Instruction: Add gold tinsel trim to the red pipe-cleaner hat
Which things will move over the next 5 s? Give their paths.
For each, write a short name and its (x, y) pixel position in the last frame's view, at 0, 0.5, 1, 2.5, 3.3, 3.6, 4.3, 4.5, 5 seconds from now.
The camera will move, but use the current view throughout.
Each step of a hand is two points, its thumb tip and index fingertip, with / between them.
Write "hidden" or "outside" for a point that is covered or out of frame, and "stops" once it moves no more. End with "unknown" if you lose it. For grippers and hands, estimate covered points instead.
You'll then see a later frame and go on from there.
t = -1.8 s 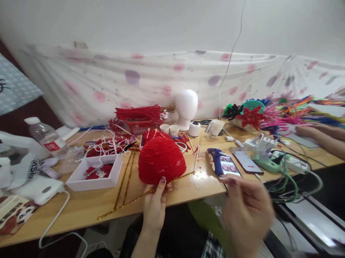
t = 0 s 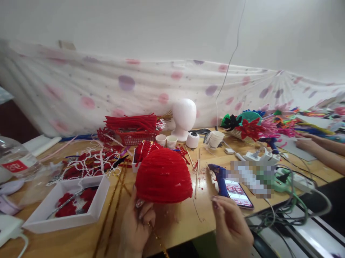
gold tinsel pipe cleaner: (148, 222) (146, 221) (148, 227) (148, 237) (149, 240) (149, 241) (148, 238) stops
blue hot glue gun: (220, 178) (223, 173) (249, 223) (212, 239) (209, 239) (209, 241) (210, 235) (210, 236) (207, 231)
left hand: (138, 183)/(138, 198) (139, 198)/(138, 208) (145, 202)/(144, 206) (144, 201)/(145, 208) (142, 206)/(146, 208) (142, 204)/(145, 208) stops
right hand: (212, 202)/(211, 198) (215, 170)/(217, 175) (232, 219)/(224, 213) (196, 230)/(204, 240) (195, 230)/(204, 241) (195, 233)/(205, 246) (199, 229)/(211, 243) stops

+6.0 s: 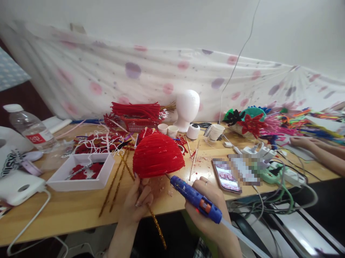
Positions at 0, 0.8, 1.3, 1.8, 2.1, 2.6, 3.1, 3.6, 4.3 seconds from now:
blue hot glue gun: (195, 199) (194, 197) (199, 194) (196, 193) (197, 192) (198, 189) (195, 188) (197, 186) (199, 184)
left hand: (142, 173)/(143, 181) (140, 177)/(140, 180) (139, 177)/(137, 178) (139, 177)/(136, 178) (139, 176)/(135, 178) (137, 177)/(134, 177) (136, 176)/(132, 178) (136, 175)/(132, 176) (135, 177)/(134, 174)
right hand: (191, 200)/(199, 206) (192, 197)/(198, 203) (195, 196)/(202, 202) (190, 194)/(198, 201) (193, 193)/(201, 200) (195, 194)/(202, 198) (191, 192)/(196, 197) (194, 191)/(199, 196) (195, 187)/(201, 193)

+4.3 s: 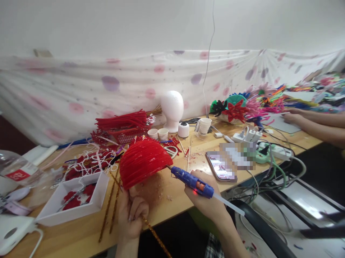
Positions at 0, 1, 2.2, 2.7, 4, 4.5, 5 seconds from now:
red pipe-cleaner hat: (144, 163) (144, 162) (152, 159) (164, 157) stops
gold tinsel pipe cleaner: (139, 213) (139, 213) (147, 206) (163, 198) stops
blue hot glue gun: (192, 182) (192, 179) (202, 196) (200, 199) (205, 189) (204, 187) (198, 191)
left hand: (128, 191)/(126, 188) (129, 187)/(121, 185) (140, 183)/(140, 185) (153, 168)/(165, 175) (152, 169)/(165, 167) (151, 170)/(163, 169) (150, 170)/(162, 170)
right hand: (189, 186)/(195, 191) (190, 185)/(196, 189) (189, 190)/(197, 201) (191, 196)/(200, 205) (197, 188)/(205, 198) (196, 188)/(202, 196) (192, 190)/(199, 199)

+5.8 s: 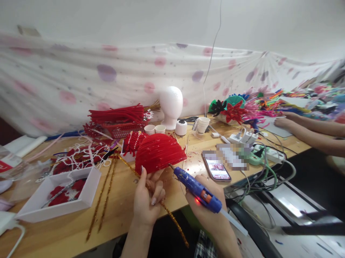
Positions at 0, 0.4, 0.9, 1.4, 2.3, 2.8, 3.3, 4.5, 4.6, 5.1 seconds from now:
red pipe-cleaner hat: (159, 153) (159, 153) (159, 153) (157, 154) (146, 159) (145, 159) (155, 159) (149, 161) stops
gold tinsel pipe cleaner: (156, 196) (156, 196) (155, 197) (152, 199) (136, 206) (136, 207) (149, 205) (153, 162) stops
blue hot glue gun: (197, 189) (199, 188) (201, 187) (196, 188) (199, 162) (201, 170) stops
left hand: (145, 168)/(157, 168) (144, 168)/(157, 170) (145, 168)/(156, 170) (141, 170)/(150, 171) (120, 181)/(122, 176) (122, 181)/(127, 176) (136, 173)/(138, 173) (135, 169)/(136, 167) stops
right hand: (189, 190)/(197, 200) (191, 188)/(197, 197) (194, 187)/(200, 197) (190, 187)/(196, 196) (194, 164)/(195, 165) (155, 216)/(156, 202) (161, 209)/(157, 210) (155, 157)/(159, 163) (157, 156)/(161, 163) (167, 152)/(170, 159)

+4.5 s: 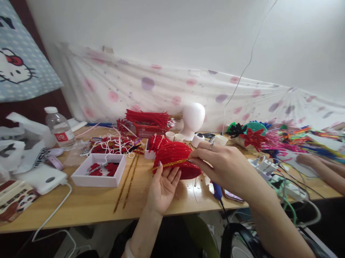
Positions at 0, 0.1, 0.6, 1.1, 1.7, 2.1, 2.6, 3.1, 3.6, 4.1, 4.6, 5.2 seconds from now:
red pipe-cleaner hat: (176, 161) (176, 160) (177, 161) (178, 161) (175, 159) (175, 159) (172, 158) (166, 158) (170, 157) (170, 156) (169, 155) (172, 155)
gold tinsel pipe cleaner: (183, 161) (183, 161) (185, 162) (187, 163) (185, 160) (182, 159) (177, 158) (172, 155) (171, 154) (171, 154) (172, 166) (174, 165)
left hand: (162, 164)/(165, 162) (162, 164)/(165, 163) (163, 164)/(166, 162) (164, 165)/(166, 163) (157, 165)/(159, 162) (157, 165)/(159, 161) (153, 165)/(154, 160) (144, 166)/(147, 158) (143, 167)/(147, 158) (146, 166)/(149, 158) (152, 172)/(151, 165) (150, 172)/(150, 164)
right hand: (193, 155)/(193, 161) (195, 155)/(194, 161) (204, 154)/(202, 160) (209, 155)/(205, 159) (210, 155)/(204, 156) (204, 154)/(201, 155) (204, 156)/(197, 157) (199, 157)/(192, 158) (198, 161)/(190, 160) (196, 164)/(189, 160) (193, 164)/(192, 163) (195, 167)/(196, 164)

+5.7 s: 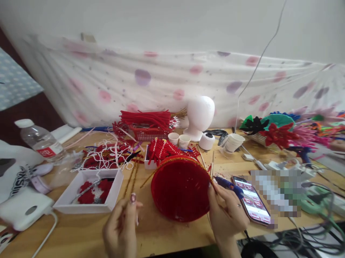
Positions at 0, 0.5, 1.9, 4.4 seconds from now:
red pipe-cleaner hat: (181, 188) (187, 190) (154, 188) (181, 197)
gold tinsel pipe cleaner: (180, 158) (185, 167) (159, 169) (181, 192)
long wooden stick: (212, 163) (212, 163) (210, 175) (261, 160)
left hand: (138, 191)/(140, 198) (153, 189)/(158, 184) (131, 184)/(130, 179) (152, 189)/(164, 173)
right hand: (211, 185)/(210, 185) (214, 193)/(219, 192) (222, 201)/(216, 185) (260, 144)/(222, 172)

